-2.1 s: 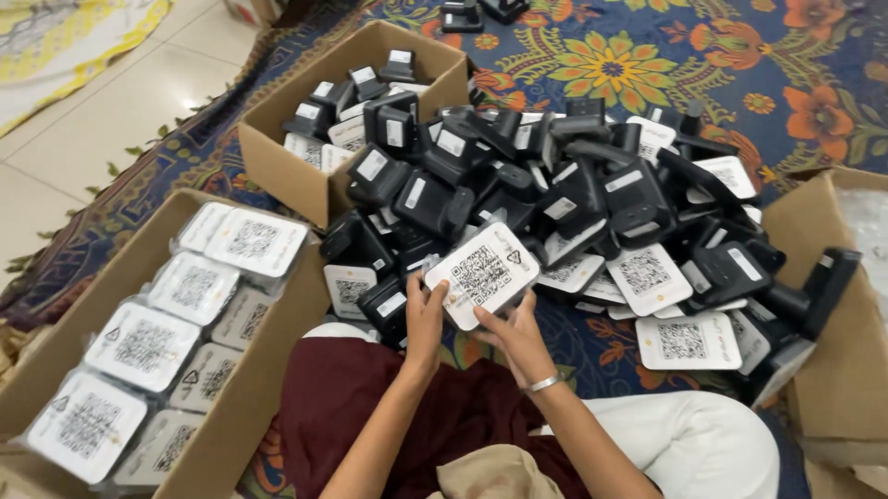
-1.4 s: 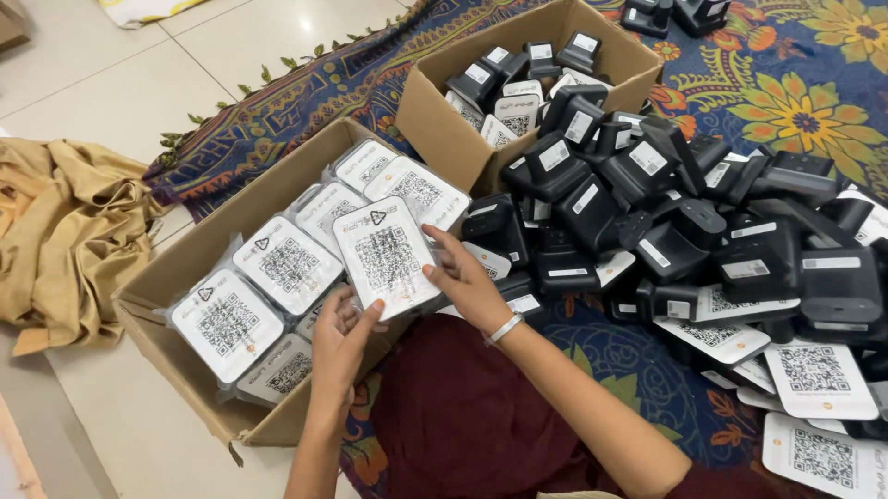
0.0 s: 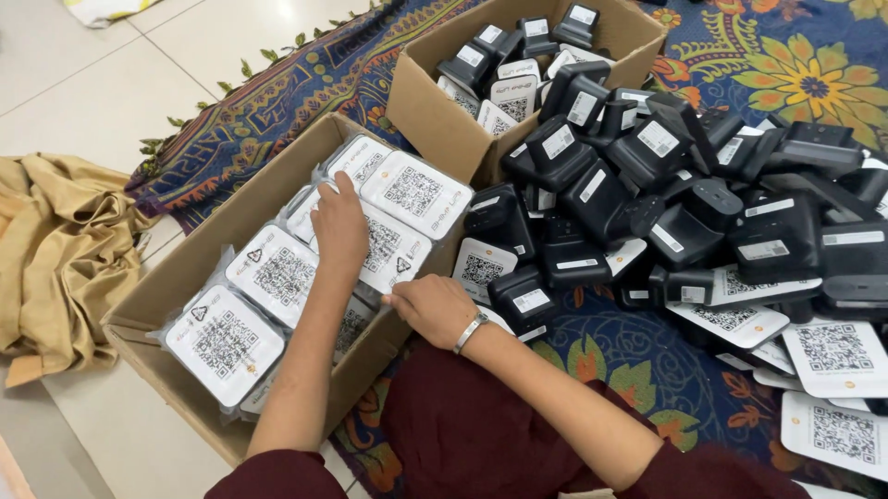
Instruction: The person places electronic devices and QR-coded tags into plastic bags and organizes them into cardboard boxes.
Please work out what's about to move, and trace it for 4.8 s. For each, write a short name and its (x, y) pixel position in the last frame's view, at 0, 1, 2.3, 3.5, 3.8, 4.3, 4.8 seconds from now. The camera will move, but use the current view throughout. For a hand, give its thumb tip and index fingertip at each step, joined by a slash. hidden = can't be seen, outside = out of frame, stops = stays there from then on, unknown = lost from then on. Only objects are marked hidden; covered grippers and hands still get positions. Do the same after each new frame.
clear plastic bag: hidden hidden (822, 423) (697, 422) (702, 426) (721, 424) (712, 376)
left hand: (348, 208)/(341, 182) (847, 363)/outside (805, 369)/(796, 352) (740, 364)/(707, 369) (754, 395)/(720, 392) (748, 376)/(738, 360) (694, 316)/(676, 320)
right hand: (385, 298)/(406, 314) outside outside (730, 403)/(725, 392) (728, 398)/(718, 387) (740, 394)/(727, 387) (810, 387)/(790, 372)

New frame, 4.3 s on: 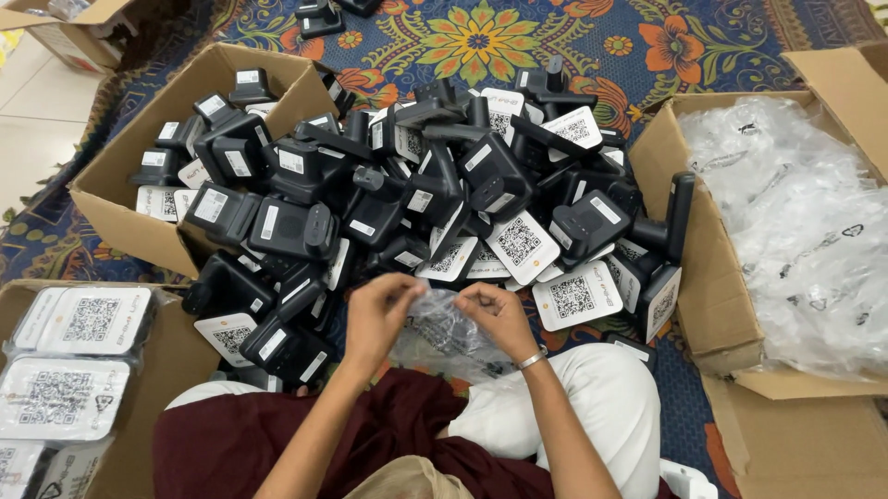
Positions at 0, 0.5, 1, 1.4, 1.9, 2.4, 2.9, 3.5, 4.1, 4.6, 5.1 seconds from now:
black device with white QR face: (287, 352) (287, 352) (287, 352) (287, 352) (287, 352) (287, 352) (287, 352) (328, 343) (416, 320) (425, 360) (503, 258)
clear plastic bag: (447, 337) (426, 304) (396, 282) (412, 293) (411, 298) (411, 325) (280, 305) (213, 344) (325, 310) (410, 321) (404, 307)
left hand: (423, 292)/(419, 284) (369, 271)/(372, 279) (318, 267)/(330, 283) (328, 262)/(341, 280) (351, 270)/(323, 265) (430, 317)/(432, 297) (225, 314)/(230, 290) (155, 363)/(140, 332) (299, 317)/(283, 271) (379, 334)/(391, 278) (384, 319)/(388, 267)
right hand: (459, 303)/(455, 302) (498, 267)/(490, 263) (481, 281)/(486, 266) (478, 333)/(448, 267) (470, 334)/(467, 258) (450, 338)/(448, 293) (423, 327)/(419, 324) (352, 353)/(368, 336) (461, 304)/(461, 306) (437, 343)/(445, 326) (547, 241)/(522, 234)

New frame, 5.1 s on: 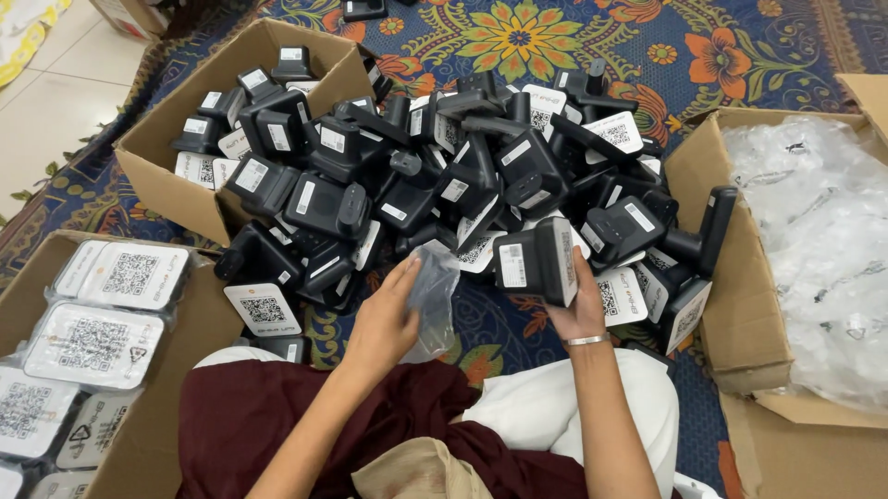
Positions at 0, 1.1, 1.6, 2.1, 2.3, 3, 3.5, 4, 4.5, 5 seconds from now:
black device with white QR face: (537, 262) (445, 304) (430, 306) (431, 335) (450, 357) (429, 340) (429, 340) (426, 339) (428, 341) (443, 349)
clear plastic bag: (430, 301) (359, 328) (434, 308) (441, 325) (465, 339) (448, 307) (444, 306) (433, 313) (439, 321) (453, 338)
left hand: (409, 311)/(417, 259) (413, 316)/(428, 251) (481, 352)/(508, 289) (479, 337)/(479, 281) (454, 316)/(477, 270) (414, 256)/(415, 255) (381, 255)/(387, 224) (427, 273)/(435, 268) (435, 289)/(436, 272) (457, 353)/(454, 319)
right hand: (578, 248)/(553, 238) (479, 316)/(467, 299) (472, 319)/(472, 305) (471, 335)/(470, 332) (470, 314)/(463, 306) (497, 307)/(503, 302) (497, 282)/(519, 255) (463, 309)/(458, 302) (458, 298)/(465, 290) (469, 302)/(478, 298)

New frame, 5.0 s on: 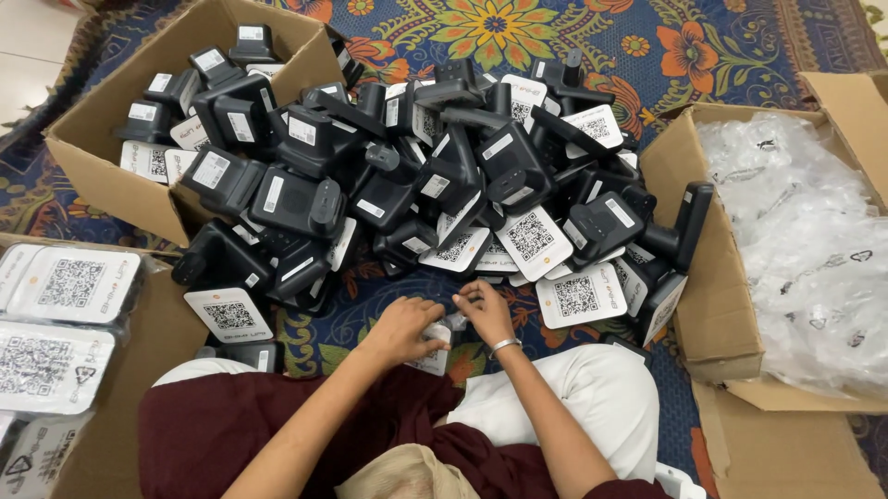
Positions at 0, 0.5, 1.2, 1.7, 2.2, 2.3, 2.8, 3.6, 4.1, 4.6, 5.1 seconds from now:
black device with white QR face: (431, 348) (436, 331) (31, 404) outside outside outside outside stops
clear plastic bag: (441, 337) (432, 332) (21, 417) outside outside outside outside stops
clear plastic bag: hidden hidden hidden hidden hidden hidden hidden hidden (631, 289) (431, 320) (422, 336)
left hand: (446, 351)/(441, 317) (443, 307)/(421, 300) (28, 357)/(41, 364) outside outside outside (280, 257)/(273, 241) (712, 324)/(717, 307) (547, 316)/(536, 273) (379, 312)/(396, 301) (346, 306)/(369, 309)
right hand: (454, 298)/(462, 293) (469, 296)/(472, 287) (149, 437)/(97, 391) (75, 494)/(26, 454) (81, 478)/(32, 449) (98, 466)/(38, 446) (358, 303)/(354, 277) (746, 292)/(794, 279) (613, 322)/(629, 289) (517, 322)/(521, 296) (517, 329)/(509, 333)

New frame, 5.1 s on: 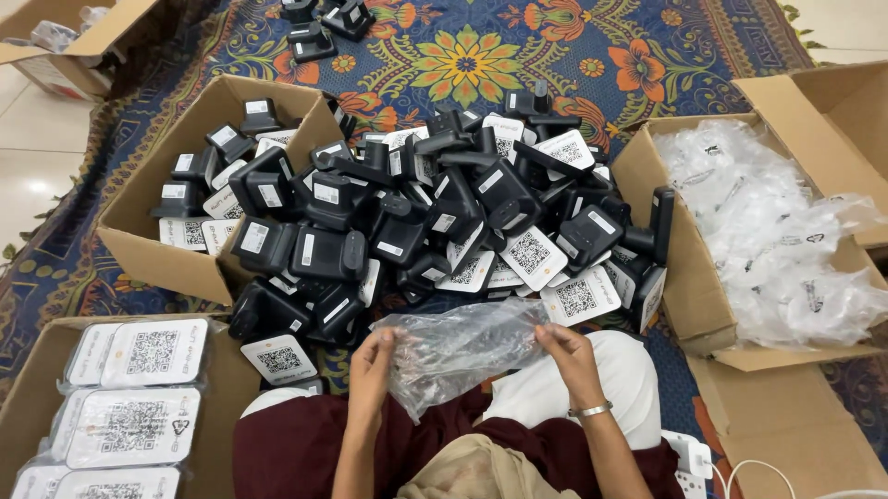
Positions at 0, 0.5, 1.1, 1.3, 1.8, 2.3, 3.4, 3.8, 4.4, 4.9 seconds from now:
black device with white QR face: (580, 297) (580, 297) (580, 297) (580, 297) (580, 297) (580, 297) (483, 346) (436, 349) (524, 360) (476, 367)
clear plastic bag: (458, 349) (457, 345) (480, 338) (476, 335) (472, 328) (467, 347) (430, 338) (389, 336) (437, 349) (431, 351)
left hand: (390, 332)/(408, 332) (381, 324)/(385, 324) (408, 325)/(408, 326) (392, 315)/(394, 314) (385, 317)/(377, 313) (532, 364)/(509, 323) (409, 345)/(408, 317) (368, 354)/(367, 322) (428, 365)/(441, 308) (423, 360)/(431, 320)
right hand: (539, 332)/(532, 336) (530, 354)/(517, 329) (555, 333)/(549, 293) (553, 342)/(549, 308) (569, 345)/(543, 342) (554, 342)/(516, 318) (494, 340)/(490, 309) (453, 356)/(460, 349) (562, 317)/(537, 320) (509, 350)/(495, 354)

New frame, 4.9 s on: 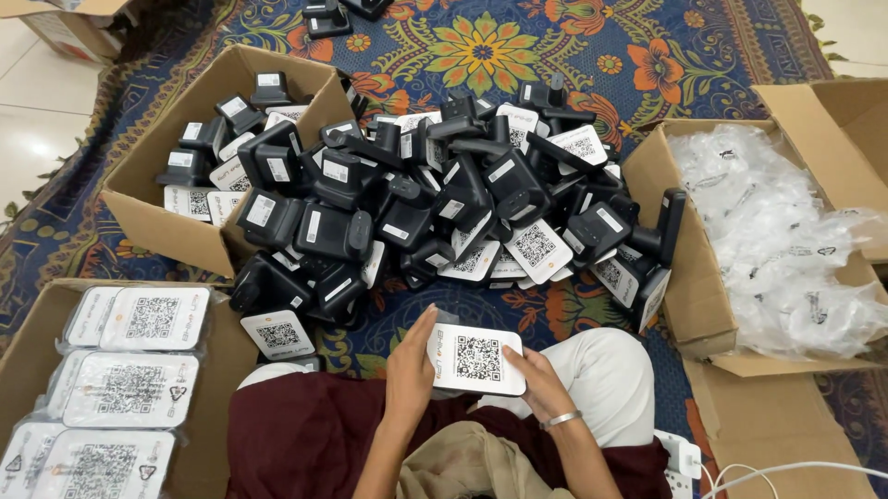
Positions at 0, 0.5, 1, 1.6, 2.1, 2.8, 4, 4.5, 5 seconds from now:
black device with white QR face: (476, 359) (455, 340) (440, 341) (449, 352) (449, 352) (447, 354) (317, 322) outside outside
clear plastic bag: (433, 340) (444, 334) (452, 329) (450, 327) (457, 320) (452, 340) (325, 324) outside outside
left hand: (425, 349)/(435, 309) (484, 369)/(502, 321) (469, 361)/(477, 303) (423, 297)/(437, 286) (405, 294)/(395, 259) (455, 307)/(457, 298) (290, 286)/(290, 288) outside outside
right hand: (510, 345)/(496, 347) (495, 352)/(486, 337) (459, 323)/(459, 317) (505, 313)/(474, 321) (509, 295)/(514, 272) (466, 303)/(462, 295) (355, 383)/(337, 304) outside outside

